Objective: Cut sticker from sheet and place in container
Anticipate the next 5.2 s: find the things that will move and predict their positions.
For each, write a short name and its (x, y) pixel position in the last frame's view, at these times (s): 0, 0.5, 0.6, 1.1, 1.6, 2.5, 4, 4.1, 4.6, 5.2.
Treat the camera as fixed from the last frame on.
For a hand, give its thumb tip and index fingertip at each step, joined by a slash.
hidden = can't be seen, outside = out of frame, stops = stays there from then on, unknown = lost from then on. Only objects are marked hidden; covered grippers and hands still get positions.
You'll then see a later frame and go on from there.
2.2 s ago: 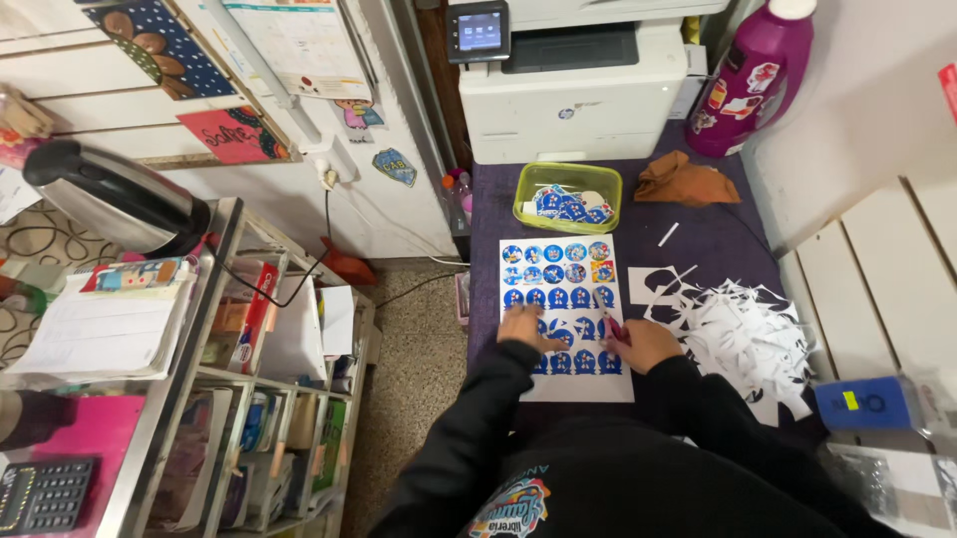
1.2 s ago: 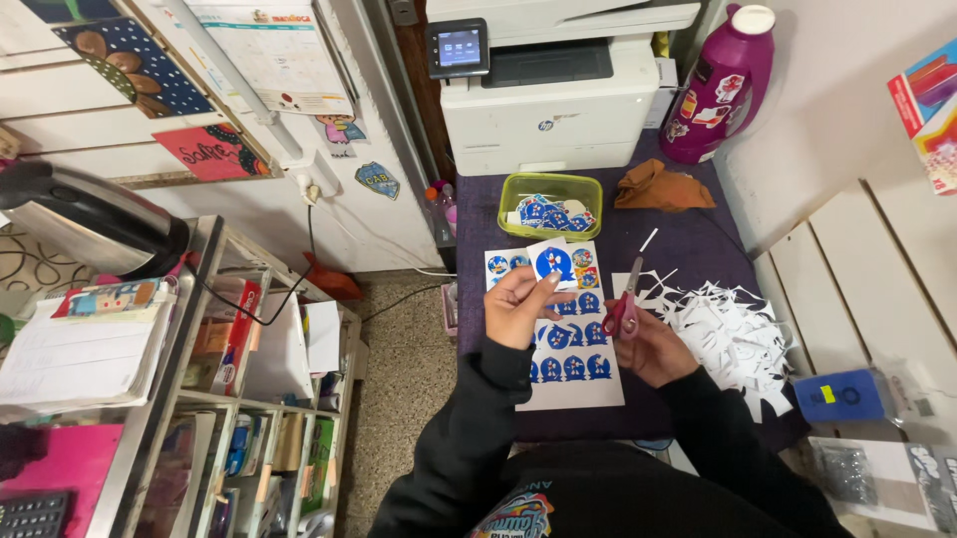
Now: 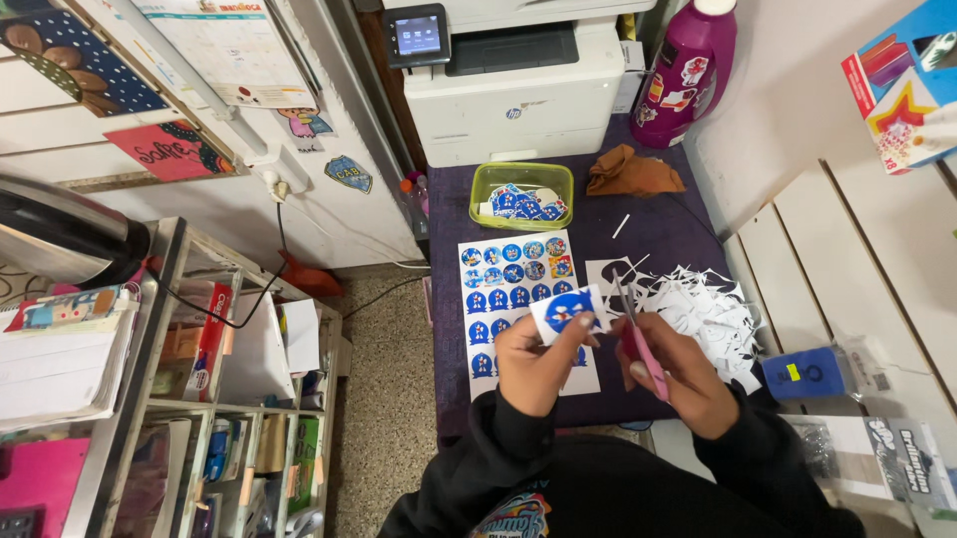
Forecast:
pink-handled scissors: (639, 341) (628, 367) (629, 366) (632, 360) (634, 355) (663, 325) (707, 308) (686, 340) (661, 393) (666, 389)
blue Sonic sticker piece: (570, 314) (572, 317) (575, 316) (581, 311) (585, 307) (635, 283) (614, 284) (607, 286) (623, 315) (627, 320)
left hand: (586, 318)/(587, 342) (595, 322)/(597, 335) (597, 322)/(597, 335) (603, 318)/(600, 337) (608, 316)/(609, 324) (653, 291)/(639, 315) (622, 316)/(622, 315) (615, 321)/(615, 320) (626, 346)/(627, 343) (631, 353)/(631, 343)
right hand: (633, 365)/(612, 338) (621, 396)/(604, 362) (621, 392)/(605, 360) (627, 389)/(608, 357) (630, 382)/(613, 352) (656, 343)/(646, 333) (668, 331)/(675, 301) (659, 375)/(649, 339) (655, 422)/(632, 387) (659, 423)/(626, 381)

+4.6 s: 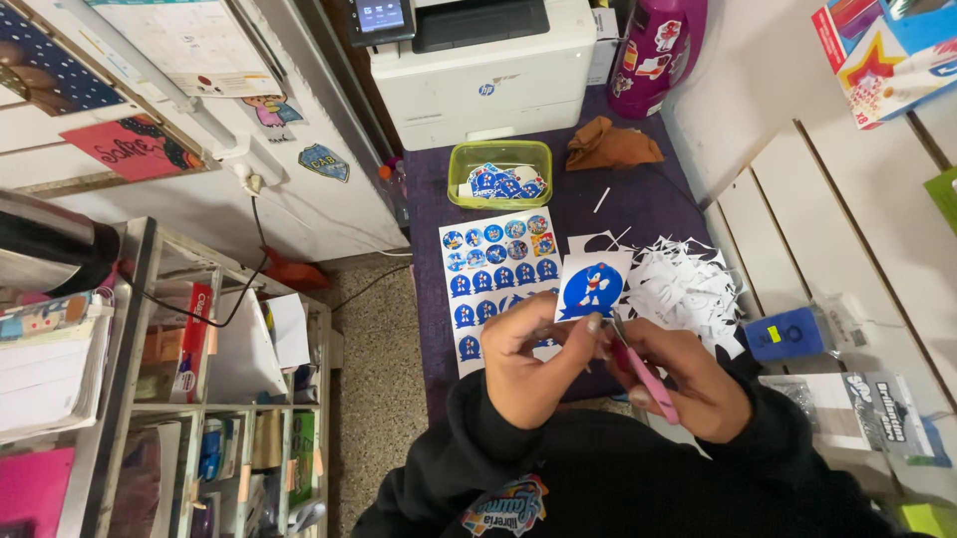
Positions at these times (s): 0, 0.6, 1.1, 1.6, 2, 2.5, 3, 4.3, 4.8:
pink-handled scissors: (636, 363) (641, 359) (633, 365) (637, 359) (647, 348) (647, 351) (654, 339) (631, 350) (636, 336)
left hand: (596, 319)/(597, 316) (601, 326)/(602, 315) (597, 329)/(564, 357) (604, 322)/(608, 316) (632, 322)/(631, 329) (617, 305)/(616, 307) (640, 321)/(638, 311) (592, 290)/(588, 312) (600, 302)/(598, 312)
right hand: (630, 392)/(608, 359) (634, 393)/(602, 354) (629, 394)/(607, 370) (628, 383)/(604, 358) (637, 372)/(616, 355) (634, 367)/(627, 360) (643, 361)/(629, 348) (622, 371)/(601, 347) (624, 359)/(612, 356)

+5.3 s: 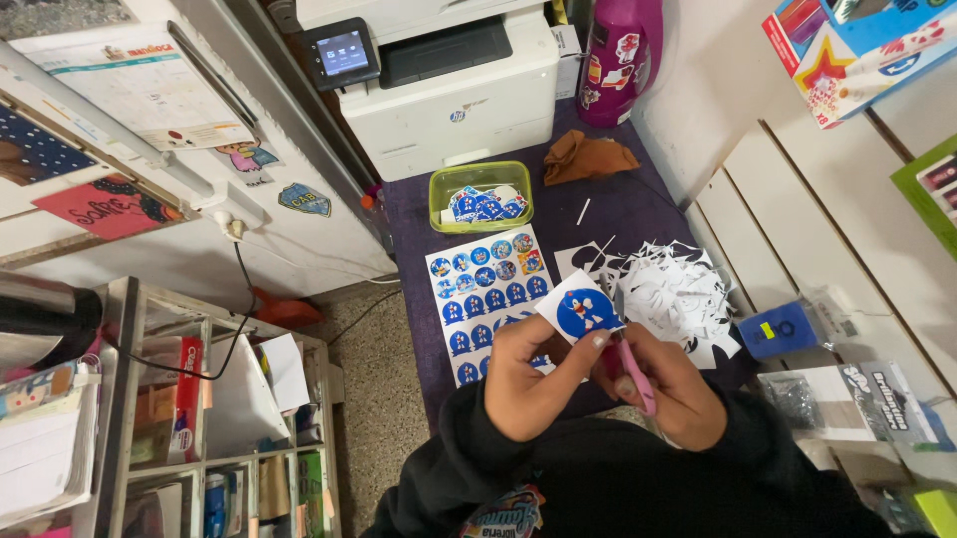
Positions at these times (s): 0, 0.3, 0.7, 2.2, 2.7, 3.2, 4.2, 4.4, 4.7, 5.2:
pink-handled scissors: (628, 354) (625, 355) (622, 360) (625, 361) (634, 357) (635, 364) stops
blue Sonic sticker piece: (583, 311) (577, 308) (578, 311) (575, 308) (595, 313) (591, 316) (592, 333) (592, 335) (585, 330) (584, 330)
left hand: (603, 337)/(602, 336) (590, 333)/(576, 353) (583, 327)/(575, 348) (570, 322)/(573, 329) (595, 332)/(596, 343) (584, 327)/(589, 328) (606, 336)/(600, 368) (606, 337)/(596, 369) (588, 332)/(594, 350) (597, 330)/(590, 354)
right hand: (619, 382)/(596, 364) (613, 375)/(603, 373) (613, 383)/(618, 384) (622, 386)/(593, 363) (627, 384)/(598, 360) (622, 380)/(609, 373) (632, 398)/(628, 396) (629, 392)/(614, 387) (622, 396)/(599, 373) (623, 391)/(599, 367)

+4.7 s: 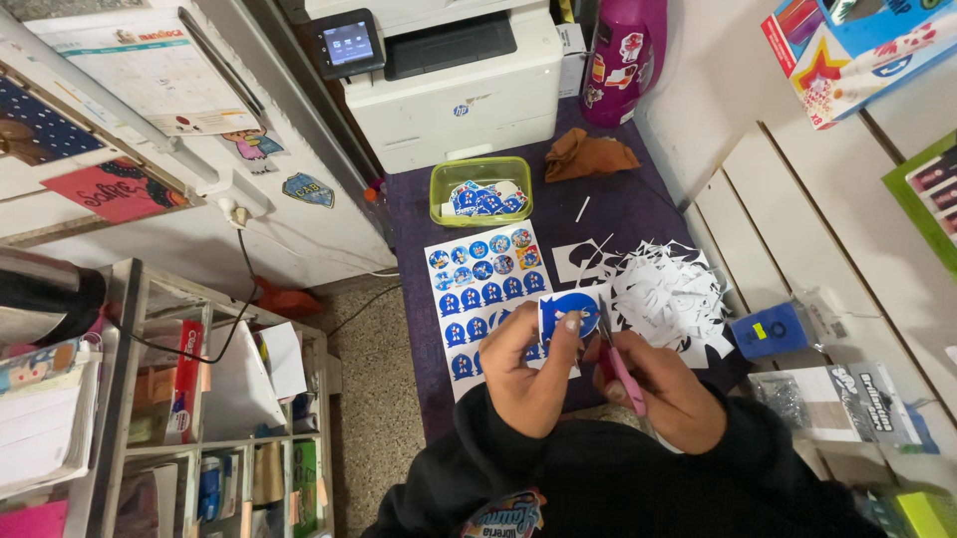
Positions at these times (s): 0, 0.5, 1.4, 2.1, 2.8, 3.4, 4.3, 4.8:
blue Sonic sticker piece: (570, 315) (569, 316) (560, 313) (554, 311) (550, 311) (550, 315) (563, 320) (568, 331)
left hand: (572, 317)/(577, 335) (582, 316)/(575, 340) (568, 318)/(571, 319) (572, 317)/(560, 347) (559, 316)/(554, 337) (557, 319)/(544, 347) (563, 327)/(548, 323) (564, 313)/(564, 321)

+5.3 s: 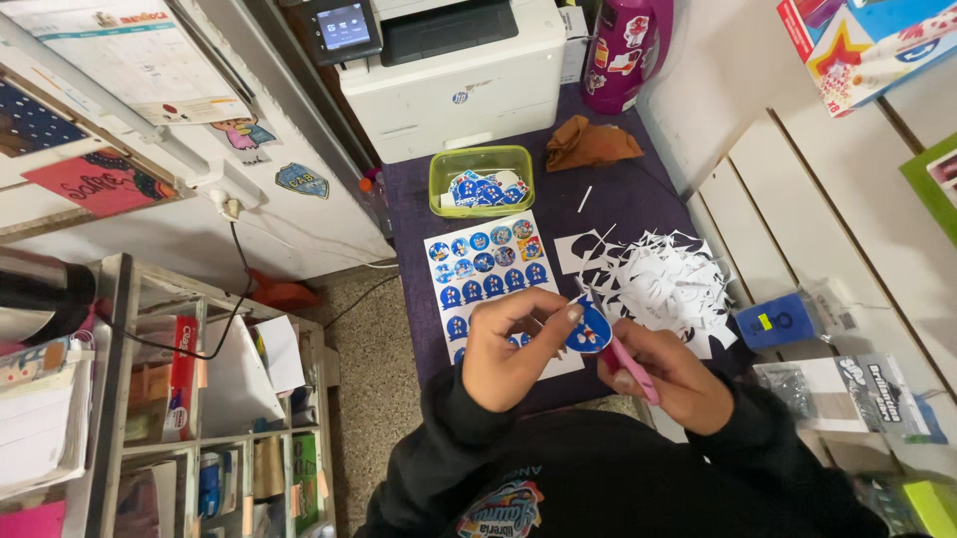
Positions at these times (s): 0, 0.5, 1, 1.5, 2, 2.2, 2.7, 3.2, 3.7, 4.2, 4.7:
pink-handled scissors: (622, 354) (636, 358) (625, 355) (620, 359) (621, 364) (625, 365) (644, 369) (652, 343) (708, 265) (703, 262) (657, 268)
blue Sonic sticker piece: (586, 327) (609, 323) (585, 334) (572, 342) (587, 342) (595, 339) (613, 343) (634, 310) (650, 261) (656, 261) (615, 275)
left hand: (579, 310)/(581, 320) (593, 312)/(594, 321) (577, 308)/(580, 321) (575, 310)/(573, 337) (581, 317)/(576, 341) (585, 320)/(583, 340) (599, 318)/(594, 346) (623, 291)/(621, 311) (641, 258)/(645, 267) (647, 316)/(643, 285) (594, 301)/(588, 287)
right hand: (614, 376)/(598, 373) (622, 369)/(602, 367) (622, 374)/(595, 363) (621, 382)/(597, 372) (613, 385)/(590, 373) (613, 383)/(592, 371) (630, 375)/(610, 370) (635, 345)/(616, 342) (670, 274)/(688, 258) (671, 267)/(693, 254) (630, 279)/(645, 262)

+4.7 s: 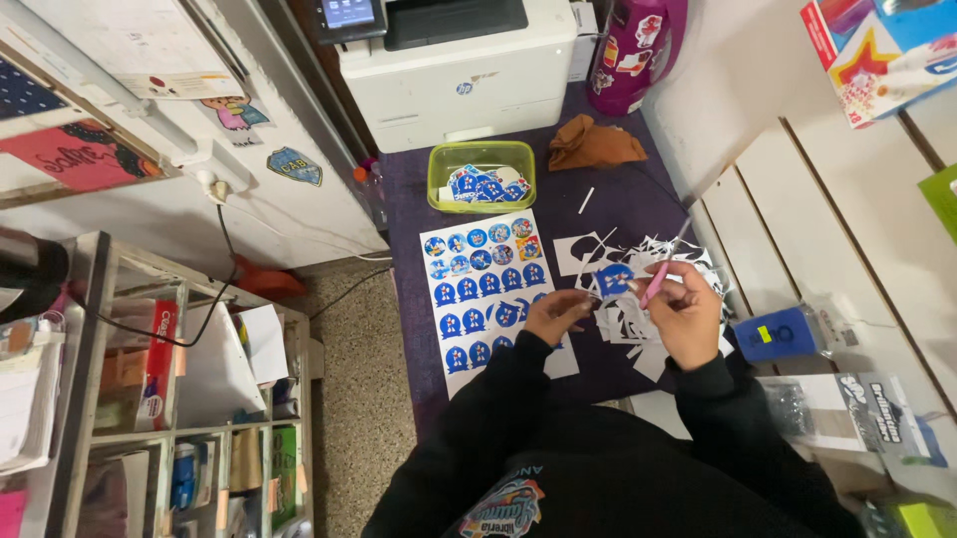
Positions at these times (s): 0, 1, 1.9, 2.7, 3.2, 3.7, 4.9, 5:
pink-handled scissors: (659, 275) (531, 137) (576, 306) (612, 241) (576, 334) (580, 350) (626, 349) (629, 350)
blue Sonic sticker piece: (615, 279) (498, 180) hidden hidden hidden hidden hidden hidden
blue Sonic sticker piece: (507, 314) (507, 314) (501, 320) (562, 252) (514, 257) (536, 288) (588, 292) (593, 297)
left hand: (591, 305)/(585, 291) (498, 375)/(483, 357) (510, 329)/(500, 318) (581, 269)/(575, 268) (537, 276)/(536, 281) (558, 310)/(559, 315) (611, 314)/(608, 322) (614, 317)/(610, 326)
right hand: (631, 284)/(647, 268) (523, 154)/(530, 149) (578, 324)/(575, 295) (585, 256)/(603, 225) (564, 354)/(549, 326) (570, 374)/(554, 352) (617, 371)/(601, 351) (621, 369)/(605, 351)

